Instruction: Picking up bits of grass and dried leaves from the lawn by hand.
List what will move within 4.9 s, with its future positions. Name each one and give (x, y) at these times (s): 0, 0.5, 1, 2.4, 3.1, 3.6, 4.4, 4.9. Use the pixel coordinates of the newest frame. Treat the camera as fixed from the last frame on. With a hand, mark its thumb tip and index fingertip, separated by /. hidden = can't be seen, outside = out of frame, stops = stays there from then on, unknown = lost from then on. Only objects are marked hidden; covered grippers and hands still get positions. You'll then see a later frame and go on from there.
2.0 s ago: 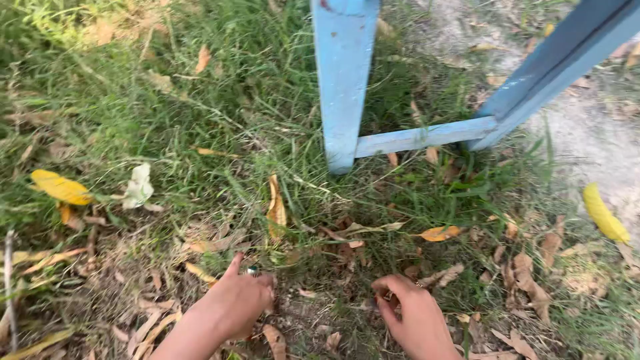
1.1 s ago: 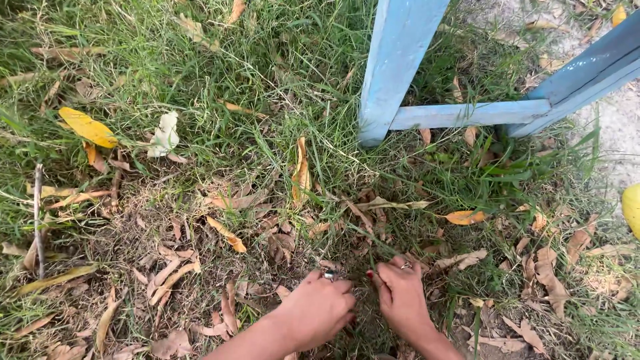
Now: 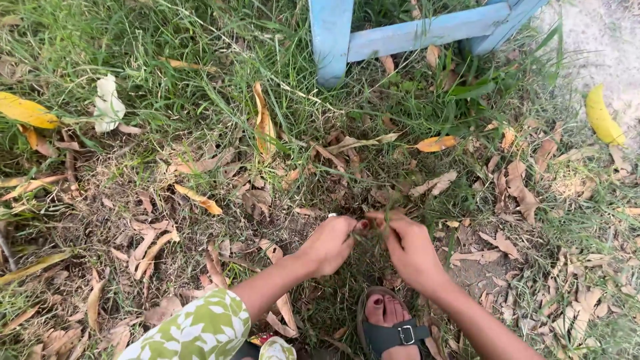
bunch of pulled grass and dry leaves: (372, 224) (354, 225) (349, 226) (364, 203) (352, 208) (344, 211) (337, 194) (337, 194)
left hand: (349, 238)/(349, 244) (354, 230)/(350, 238) (341, 219)/(341, 234) (352, 194)/(359, 205) (350, 200)/(361, 198) (337, 228)/(349, 229) (336, 209)/(346, 225) (336, 210)/(348, 227)
right hand: (383, 228)/(375, 224) (363, 237)/(359, 226) (359, 238)/(355, 232) (381, 210)/(375, 207) (627, 205)/(600, 199) (344, 260)/(346, 225) (433, 207)/(439, 204) (445, 209)/(443, 201)

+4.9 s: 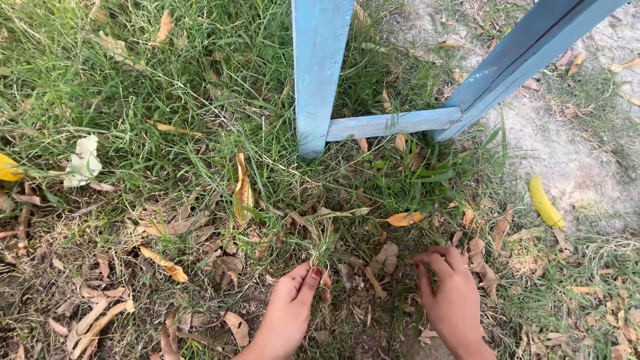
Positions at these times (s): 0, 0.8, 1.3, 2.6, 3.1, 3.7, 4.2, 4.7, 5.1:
bunch of pulled grass and dry leaves: (320, 254) (325, 276) (319, 286) (261, 259) (263, 260) (261, 259) (217, 236) (196, 247) (192, 248)
left hand: (319, 270)/(330, 287) (320, 293)/(331, 302) (309, 299)/(311, 300) (256, 280)/(265, 291) (258, 278)/(265, 293) (257, 279)/(263, 296) (216, 252)/(232, 266) (199, 266)/(214, 283) (193, 267)/(212, 281)
right hand: (419, 269)/(417, 262) (354, 332)/(356, 325) (331, 339)/(333, 328) (382, 278)/(384, 268) (390, 292)/(391, 287) (399, 250)/(405, 251) (403, 269)/(406, 255) (319, 283)/(320, 277) (310, 290)/(309, 291)

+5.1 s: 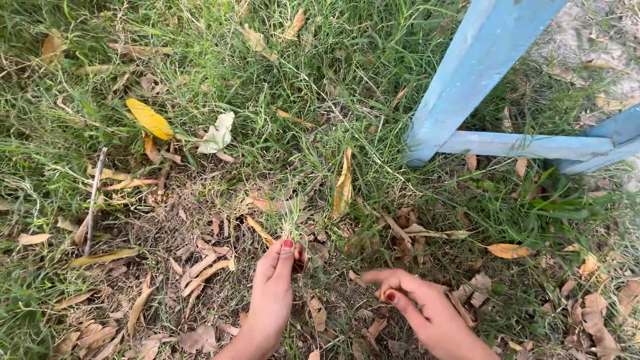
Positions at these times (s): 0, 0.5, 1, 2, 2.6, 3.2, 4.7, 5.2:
bunch of pulled grass and dry leaves: (290, 226) (296, 222) (356, 277) (349, 214) (317, 220) hidden (343, 214) (301, 213)
left hand: (288, 243)/(300, 260) (293, 242)/(306, 257) (351, 298)/(353, 297) (350, 228)/(359, 245) (314, 233)/(324, 248) (361, 245)/(368, 235) (334, 233)/(336, 220) (292, 227)/(298, 241)
right hand: (390, 297)/(388, 296) (414, 278)/(409, 272) (371, 314)/(365, 296) (389, 246)/(387, 244) (421, 303)/(421, 301) (440, 280)/(449, 257) (400, 243)/(400, 241) (392, 214)/(375, 207)

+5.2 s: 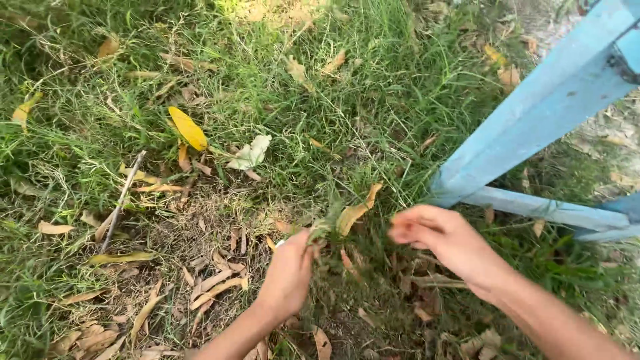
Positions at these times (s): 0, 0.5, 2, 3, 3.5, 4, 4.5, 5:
bunch of pulled grass and dry leaves: (320, 230) (324, 244) (313, 255) (338, 256) (335, 249) (342, 255) (360, 253) (328, 240)
left hand: (310, 242)/(314, 256) (319, 257)/(322, 272) (309, 271)/(320, 271) (333, 275)/(337, 282) (330, 265)/(332, 288) (342, 273)/(346, 292) (366, 274)/(382, 273) (334, 247)/(334, 265)
right hand: (408, 241)/(391, 232) (383, 262)/(383, 250) (393, 277)/(383, 273) (389, 274)/(386, 272) (399, 295)/(402, 301) (401, 307)/(400, 313) (374, 274)/(372, 297) (394, 335)/(393, 301)

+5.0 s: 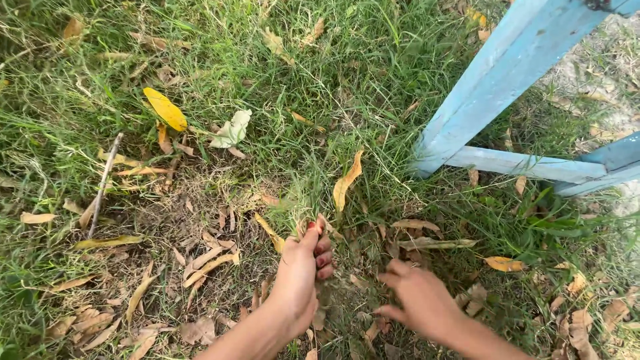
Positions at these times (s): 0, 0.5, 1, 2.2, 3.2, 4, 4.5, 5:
bunch of pulled grass and dry leaves: (310, 215) (314, 220) (320, 227) (316, 236) (292, 225) (290, 226) (293, 228) (311, 219)
left hand: (317, 222)/(316, 240) (322, 231)/(328, 238) (331, 238)/(336, 248) (322, 250)/(331, 257) (302, 241)/(309, 250) (303, 239)/(311, 251) (305, 242)/(313, 251) (320, 233)/(327, 246)
right hand: (378, 307)/(378, 275) (397, 280)/(391, 277) (431, 269)/(432, 286) (338, 295)/(332, 266) (361, 243)/(336, 216) (352, 233)/(351, 225) (353, 266)/(354, 267) (406, 233)/(413, 240)

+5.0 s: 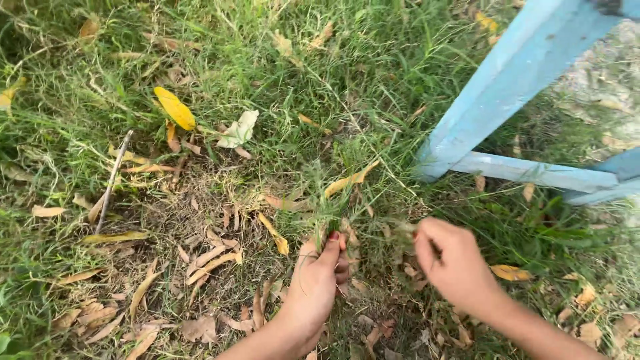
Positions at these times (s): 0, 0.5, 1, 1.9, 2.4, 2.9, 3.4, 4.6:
bunch of pulled grass and dry leaves: (325, 223) (315, 225) (295, 237) (286, 220) (289, 224) (306, 227) (293, 238) (303, 235)
left hand: (334, 237)/(340, 250) (328, 239)/(344, 243) (307, 244)/(319, 255) (295, 232)/(305, 245) (297, 241)/(304, 250) (314, 235)/(335, 245) (293, 245)/(309, 247) (312, 245)/(317, 255)
right hand: (420, 240)/(427, 247) (385, 249)/(382, 267) (328, 297)/(318, 259) (372, 238)/(366, 232) (394, 297)/(384, 288) (409, 237)/(399, 246) (354, 267)/(342, 241) (396, 258)/(398, 254)

